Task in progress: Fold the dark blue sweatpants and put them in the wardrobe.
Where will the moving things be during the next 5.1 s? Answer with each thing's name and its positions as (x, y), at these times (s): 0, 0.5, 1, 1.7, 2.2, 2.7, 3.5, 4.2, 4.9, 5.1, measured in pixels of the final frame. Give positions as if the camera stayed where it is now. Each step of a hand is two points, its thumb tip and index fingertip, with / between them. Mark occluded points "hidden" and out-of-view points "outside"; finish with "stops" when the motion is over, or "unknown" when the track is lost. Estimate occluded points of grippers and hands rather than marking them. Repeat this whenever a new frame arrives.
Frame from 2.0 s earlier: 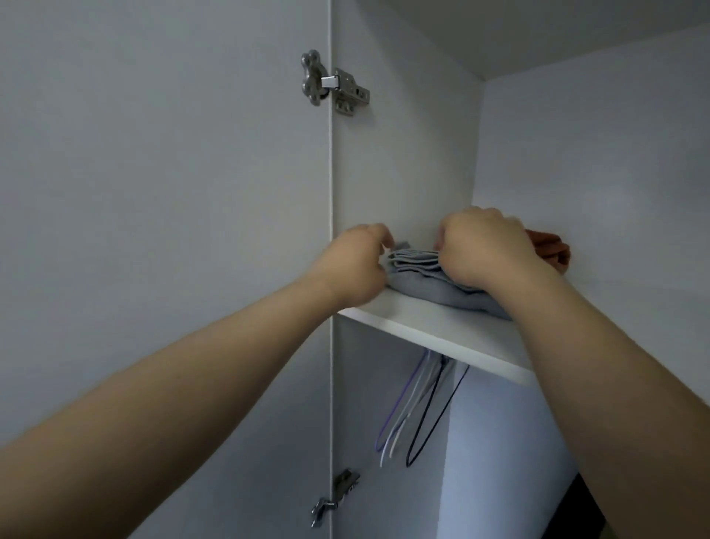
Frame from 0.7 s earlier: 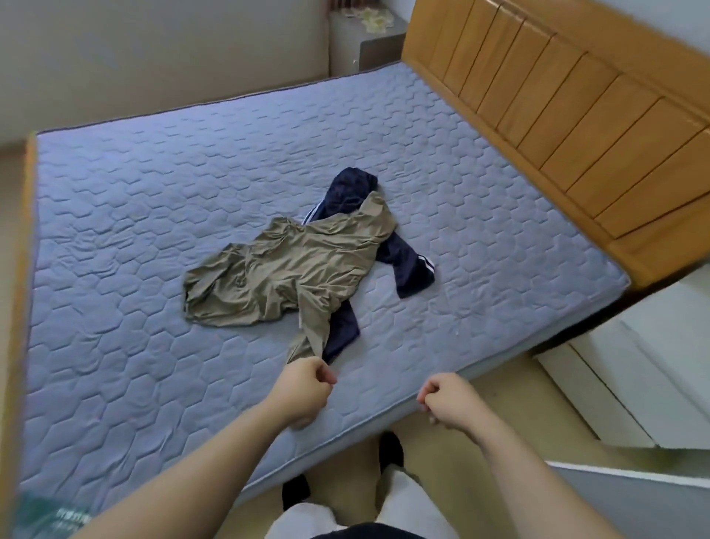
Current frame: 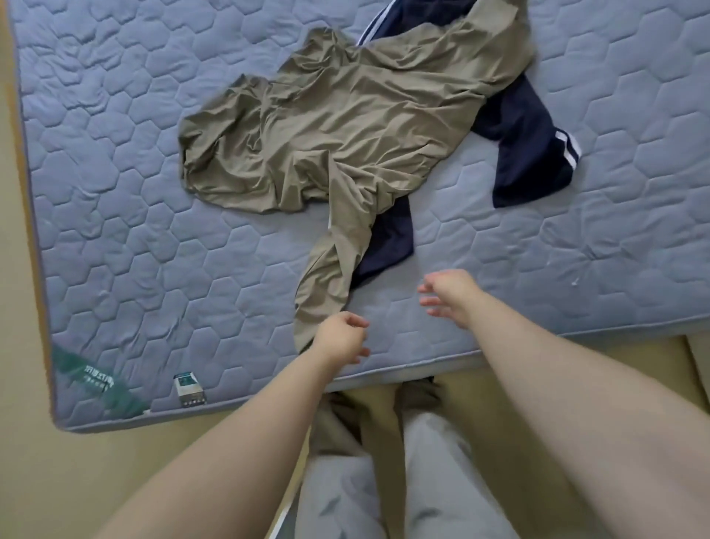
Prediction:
dark blue sweatpants with white stripes: (521, 136) (398, 213) (578, 104) outside hidden outside outside outside outside outside
left hand: (358, 335)/(365, 329) (369, 261)/(374, 274) (625, 23)/(622, 40) unknown
right hand: (430, 286)/(422, 282) (411, 225)/(408, 228) (708, 139)/outside unknown

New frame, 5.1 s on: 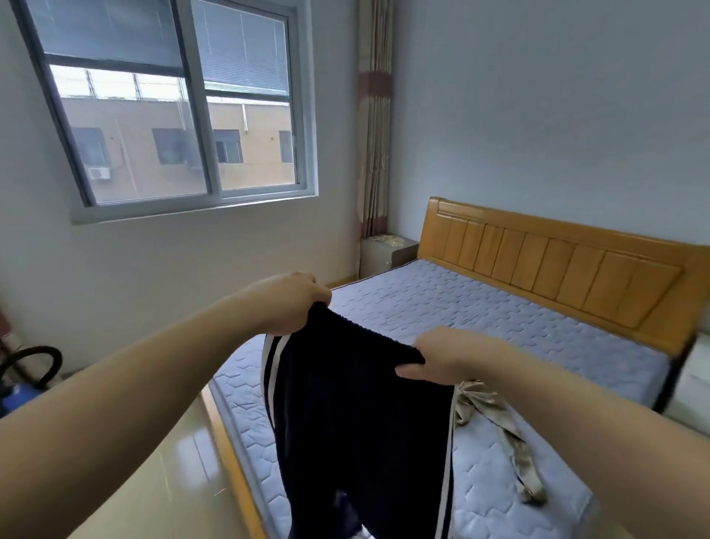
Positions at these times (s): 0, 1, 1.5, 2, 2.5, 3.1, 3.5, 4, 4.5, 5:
dark blue sweatpants with white stripes: (361, 422) (375, 358) (391, 369) (407, 385) (430, 379) (422, 386) (336, 366) (272, 329) (276, 268) (231, 241)
left hand: (305, 302)/(321, 310) (298, 210)/(331, 203) (311, 233)/(319, 215) (350, 213)/(357, 212) (402, 179)/(402, 186) (426, 212)/(430, 179) (338, 203)/(353, 192) (237, 215)/(254, 199) (242, 199)/(252, 212) (208, 192)/(215, 196)
right hand: (394, 367)/(431, 369) (470, 202)/(487, 213) (491, 195)/(499, 194) (546, 224)/(548, 218) (545, 200)/(540, 181) (496, 188)/(469, 200) (398, 242)/(401, 217) (297, 202)/(290, 180) (284, 192)/(277, 196) (232, 187)/(230, 181)

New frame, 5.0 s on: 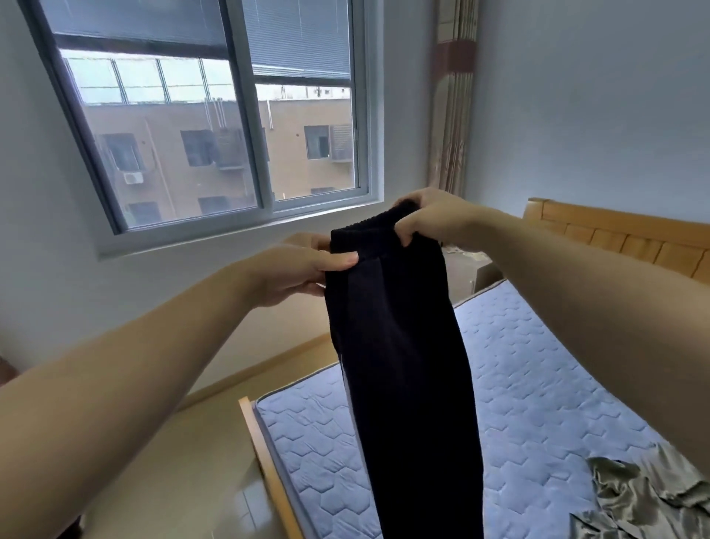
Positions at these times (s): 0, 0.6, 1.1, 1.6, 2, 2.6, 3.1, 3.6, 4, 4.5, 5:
dark blue sweatpants with white stripes: (410, 372) (278, 259) (328, 426) (384, 511) outside outside outside outside outside outside outside
left hand: (355, 260)/(362, 263) (297, 214)/(290, 197) (363, 481)/(372, 466) outside outside outside outside outside outside outside outside
right hand: (401, 245)/(386, 227) (327, 205)/(323, 185) (390, 435)/(379, 459) outside outside outside outside outside outside outside outside

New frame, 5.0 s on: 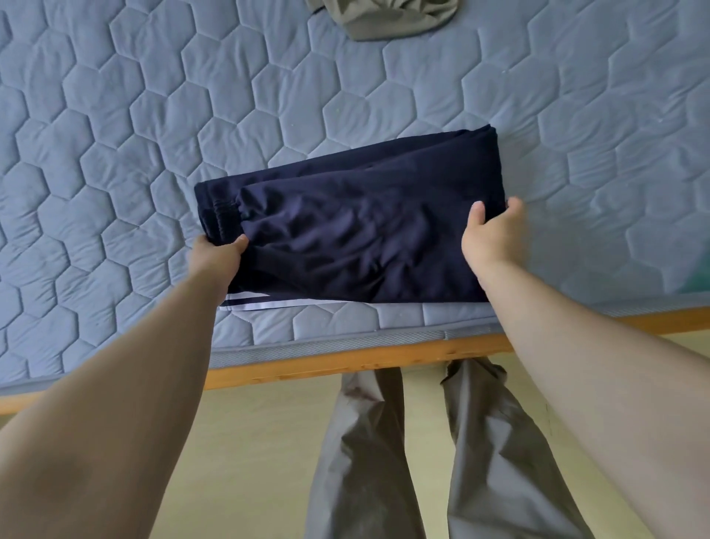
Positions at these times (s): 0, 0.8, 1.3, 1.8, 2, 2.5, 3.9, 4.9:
dark blue sweatpants with white stripes: (361, 224) (323, 207) hidden (401, 198) (398, 198) (550, 160) (634, 40) hidden
left hand: (244, 230)/(227, 236) (186, 179)/(160, 151) unknown
right hand: (480, 202)/(505, 204) (441, 245)/(466, 239) outside (513, 204)/(490, 222) (476, 224)/(474, 227) (709, 128)/(692, 143) (674, 205)/outside unknown

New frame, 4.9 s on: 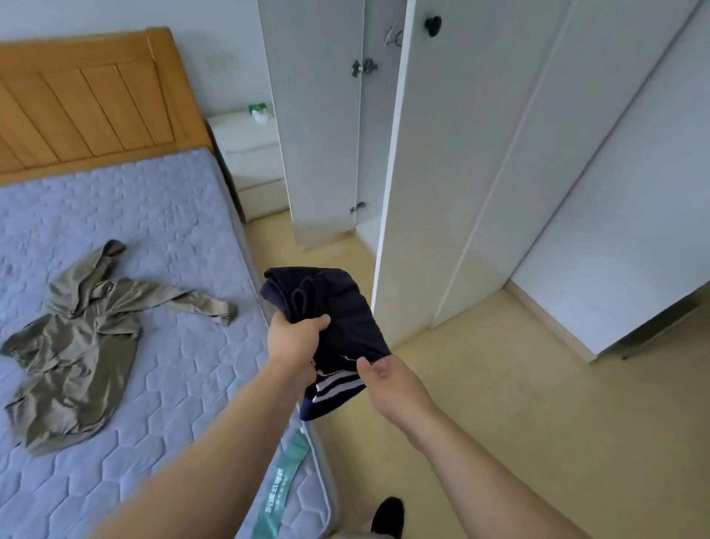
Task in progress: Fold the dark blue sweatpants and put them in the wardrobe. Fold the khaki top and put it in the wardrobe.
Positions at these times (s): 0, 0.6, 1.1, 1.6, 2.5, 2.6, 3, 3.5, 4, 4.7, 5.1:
dark blue sweatpants with white stripes: (331, 328) (321, 225) (264, 174) (285, 42) outside outside outside outside outside outside hidden
left hand: (328, 320)/(311, 309) (319, 203)/(309, 207) (274, 157)/(253, 152) (285, 37)/(275, 22) outside outside outside outside outside outside (335, 65)/(332, 67)
right hand: (362, 357)/(370, 378) (366, 213)/(341, 237) (281, 169)/(285, 197) (291, 52)/(302, 59) outside outside outside outside outside outside (306, 71)/(308, 83)

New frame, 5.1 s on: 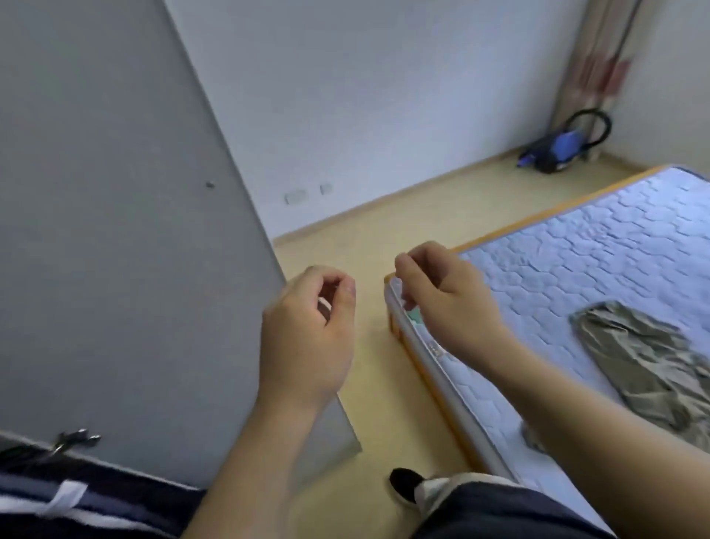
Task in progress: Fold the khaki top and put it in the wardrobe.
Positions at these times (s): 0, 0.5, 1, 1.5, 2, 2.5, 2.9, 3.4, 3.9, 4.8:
khaki top: (649, 367) (649, 367) (649, 367) (684, 384) (709, 367) (662, 285) (575, 286) (540, 218) (526, 197) (583, 183)
left hand: (349, 278)/(354, 291) (585, 321)/(586, 322) (575, 345)/(571, 348) (545, 358)/(544, 361) (569, 331)/(570, 334) (555, 246)/(562, 276) (549, 242)/(567, 237) (543, 108)/(567, 95) (485, 125)/(495, 121) (521, 146)/(528, 146)
right hand: (401, 258)/(403, 282) (623, 327)/(613, 341) (614, 427)/(602, 429) (610, 449)/(601, 448) (626, 367)/(636, 368) (586, 234)/(585, 240) (593, 265)/(575, 274) (563, 247)/(563, 248) (585, 105)/(583, 115) outside

